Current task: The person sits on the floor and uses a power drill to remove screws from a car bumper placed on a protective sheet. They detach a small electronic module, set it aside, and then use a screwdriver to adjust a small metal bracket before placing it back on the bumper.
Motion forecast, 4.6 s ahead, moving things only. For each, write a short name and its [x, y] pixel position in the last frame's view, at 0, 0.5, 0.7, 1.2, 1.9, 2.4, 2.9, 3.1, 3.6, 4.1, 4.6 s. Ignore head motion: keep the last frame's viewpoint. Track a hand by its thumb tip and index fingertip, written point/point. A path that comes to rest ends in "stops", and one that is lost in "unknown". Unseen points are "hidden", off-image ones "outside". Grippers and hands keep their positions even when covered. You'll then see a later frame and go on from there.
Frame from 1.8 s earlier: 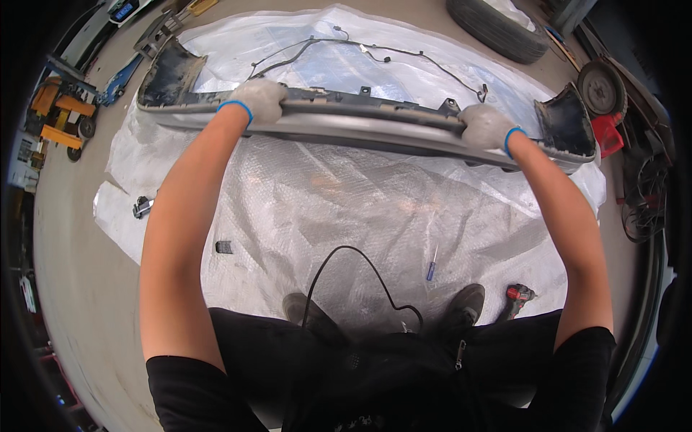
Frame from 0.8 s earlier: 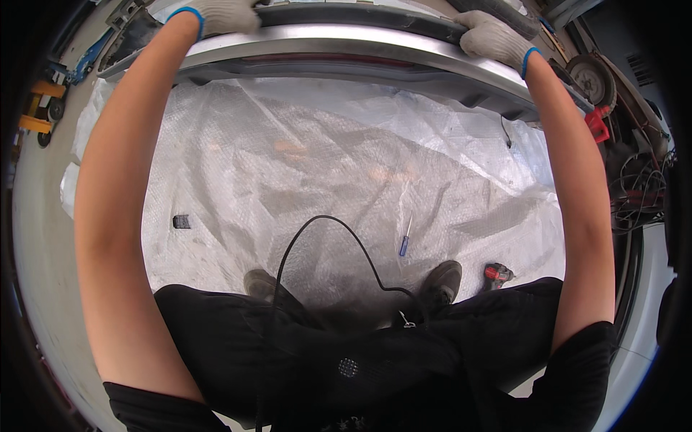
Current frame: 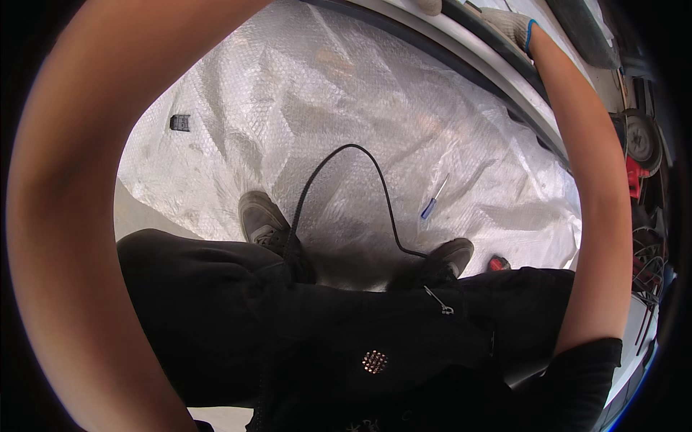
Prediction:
car bumper: [443, 27] [444, 35] [427, 37] [391, 34] [386, 48] stops
long black module with red lens: [105, 75] [105, 75] [105, 75] [105, 75] [105, 75] [114, 77] [161, 67] [261, 92] [356, 134] [427, 173] [421, 169]
red and black power drill: [497, 265] [497, 265] [497, 265] [497, 265] [497, 265] [497, 265] [497, 265] [497, 265] [497, 265] [506, 277] [538, 223]
small bracket with metal clip: hidden hidden hidden hidden hidden [138, 60] [231, 96] [303, 117] [346, 127] hidden hidden
left hand: [391, 13]/[396, 1] [390, 20]/[393, 9] [388, 27]/[391, 17] [386, 16]/[385, 6] [181, 115]/[179, 113] [138, 86]/[130, 93] [189, 127]/[196, 120] [271, 148]/[279, 153] [320, 138]/[310, 117] [371, 149]/[375, 148] [416, 135]/[396, 148]
right hand: [454, 25]/[453, 33] [461, 30]/[458, 39] [459, 28]/[458, 39] [468, 42]/[469, 44] [326, 109]/[330, 109] [315, 110]/[333, 124] [315, 117]/[331, 127] [415, 168]/[422, 169] [478, 292]/[494, 290] [467, 282]/[478, 272] [481, 232]/[487, 223]

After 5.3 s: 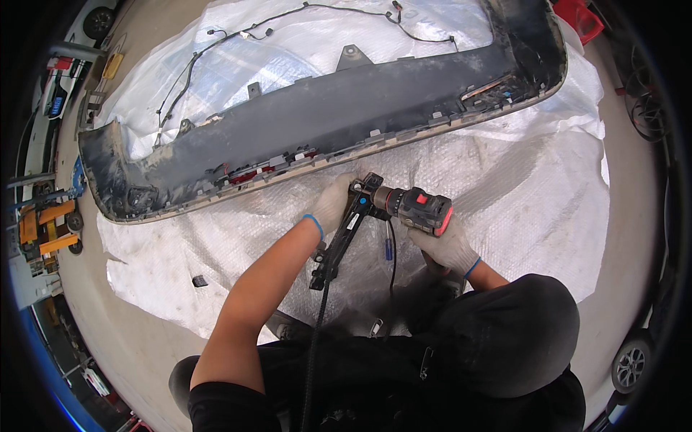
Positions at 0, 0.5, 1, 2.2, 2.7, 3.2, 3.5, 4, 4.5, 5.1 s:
red and black power drill: [419, 210] [420, 210] [419, 210] [417, 212] [421, 217] [422, 235] [367, 276] stops
small bracket with metal clip: hidden hidden hidden hidden [351, 186] [331, 192] stops
left hand: [353, 177]/[363, 191] [360, 174]/[358, 182] [358, 192]/[359, 186] [352, 181]/[356, 187] [344, 169]/[348, 181] [326, 225]/[318, 228] [335, 233]/[333, 246] [338, 239]/[337, 243] [333, 237]/[333, 248] [334, 251]/[336, 250]
right hand: [407, 232]/[410, 215] [410, 235]/[415, 221] [409, 237]/[415, 223] [409, 240]/[410, 231] [417, 248]/[413, 230] [425, 265]/[418, 248] [399, 285]/[388, 250] [393, 289]/[383, 258] [395, 291]/[384, 256] [394, 297]/[384, 259]

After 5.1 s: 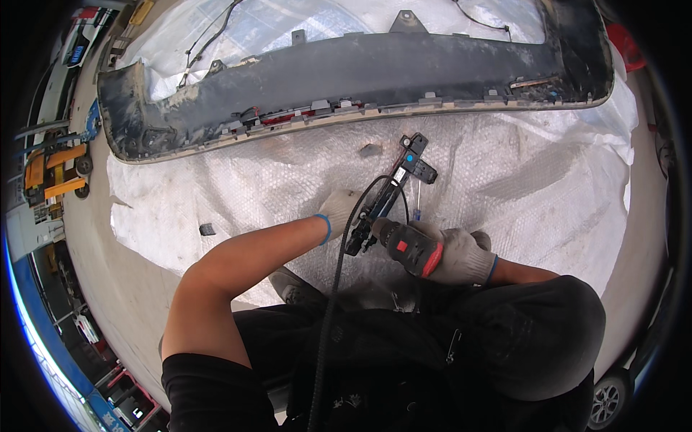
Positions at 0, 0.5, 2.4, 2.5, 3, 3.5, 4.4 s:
car bumper: [341, 79] [341, 79] [341, 79] [341, 79] [356, 72] stops
long black module with red lens: [387, 193] [390, 192] [380, 178] [375, 193] stops
red and black power drill: [409, 246] [412, 246] [500, 230] stops
left hand: [357, 215]/[359, 214] [354, 215]/[357, 211] [365, 166]/[358, 177] [357, 178]/[347, 183] [334, 129]/[332, 121] [356, 151]/[359, 139] [367, 157]/[381, 153]
right hand: [416, 272]/[412, 230] [423, 270]/[411, 235] [458, 220]/[460, 206] [444, 213]/[452, 203] [461, 108]/[457, 103] [425, 111]/[423, 92] [455, 159]/[450, 161]

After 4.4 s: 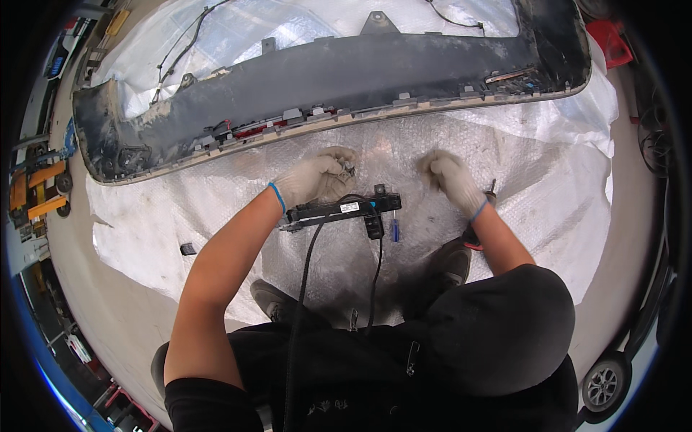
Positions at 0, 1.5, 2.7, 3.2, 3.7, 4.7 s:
blue-handled screwdriver: [395, 226] [496, 165] [128, 128] [149, 110] [163, 100] [179, 93]
small bracket with metal clip: [347, 168] [432, 112] [55, 185] [55, 168] [69, 149] [93, 133]
left hand: [338, 171]/[352, 165] [432, 73]/[431, 109] [68, 88]/[109, 103] [78, 86]/[126, 92] [92, 73]/[138, 88] [123, 41]/[155, 88]
right hand: [428, 165]/[423, 167] [491, 195]/[473, 183] [136, 146]/[218, 108] [153, 127]/[239, 98] [166, 123]/[235, 111] [190, 111]/[242, 92]

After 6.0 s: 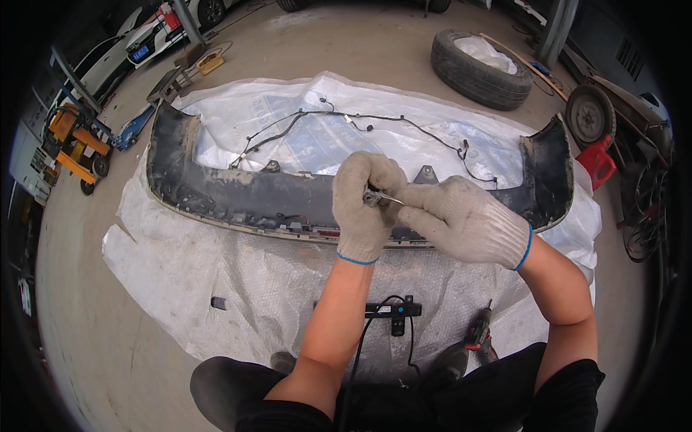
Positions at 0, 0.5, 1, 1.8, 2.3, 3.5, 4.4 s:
blue-handled screwdriver: [398, 202] [389, 193] [393, 199] [390, 189] [402, 178] hidden [388, 200]
small bracket with metal clip: [373, 197] [377, 194] [366, 191] [371, 182] [386, 177] [361, 175] [348, 158]
left hand: [360, 154]/[371, 187] [356, 151]/[374, 185] [358, 152]/[369, 185] [352, 150]/[376, 173] [367, 156]/[388, 166] [351, 146]/[370, 162] [337, 150]/[352, 168]
right hand: [405, 213]/[416, 216] [391, 215]/[398, 216] [399, 213]/[407, 216] [391, 201]/[398, 201] [402, 191]/[410, 190] [468, 120]/[455, 108] [392, 204]/[394, 208]

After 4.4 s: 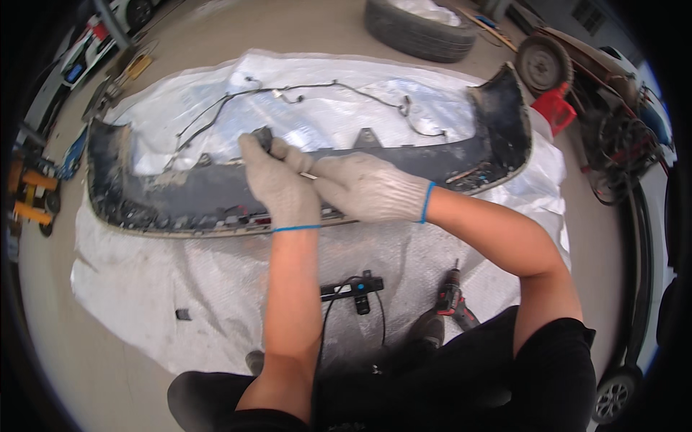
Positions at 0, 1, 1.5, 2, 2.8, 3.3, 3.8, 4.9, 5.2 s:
long black module with red lens: [341, 291] [341, 291] [341, 291] [341, 291] [341, 291] [341, 291] [334, 295] [357, 305] [362, 298]
blue-handled screwdriver: [314, 177] [332, 143] [375, 123] [343, 145] [318, 273] [337, 272] [340, 281] [330, 283] [332, 287]
small bracket with metal clip: [263, 139] [312, 184] [258, 163] [317, 170] [163, 389] hidden hidden hidden hidden
left hand: [249, 133]/[268, 149] [316, 139]/[331, 121] [235, 114]/[262, 100] [291, 125]/[308, 118] [163, 366]/[163, 364] [277, 289]/[279, 282] [301, 306]/[297, 290] [323, 322]/[311, 307] [329, 321]/[313, 305]
right hand: [317, 182]/[324, 184] [340, 151]/[354, 157] [381, 132]/[384, 147] [340, 154]/[353, 163] [317, 281]/[324, 275] [337, 278]/[344, 271] [341, 287]/[350, 282] [336, 294]/[337, 294] [333, 301]/[346, 301]

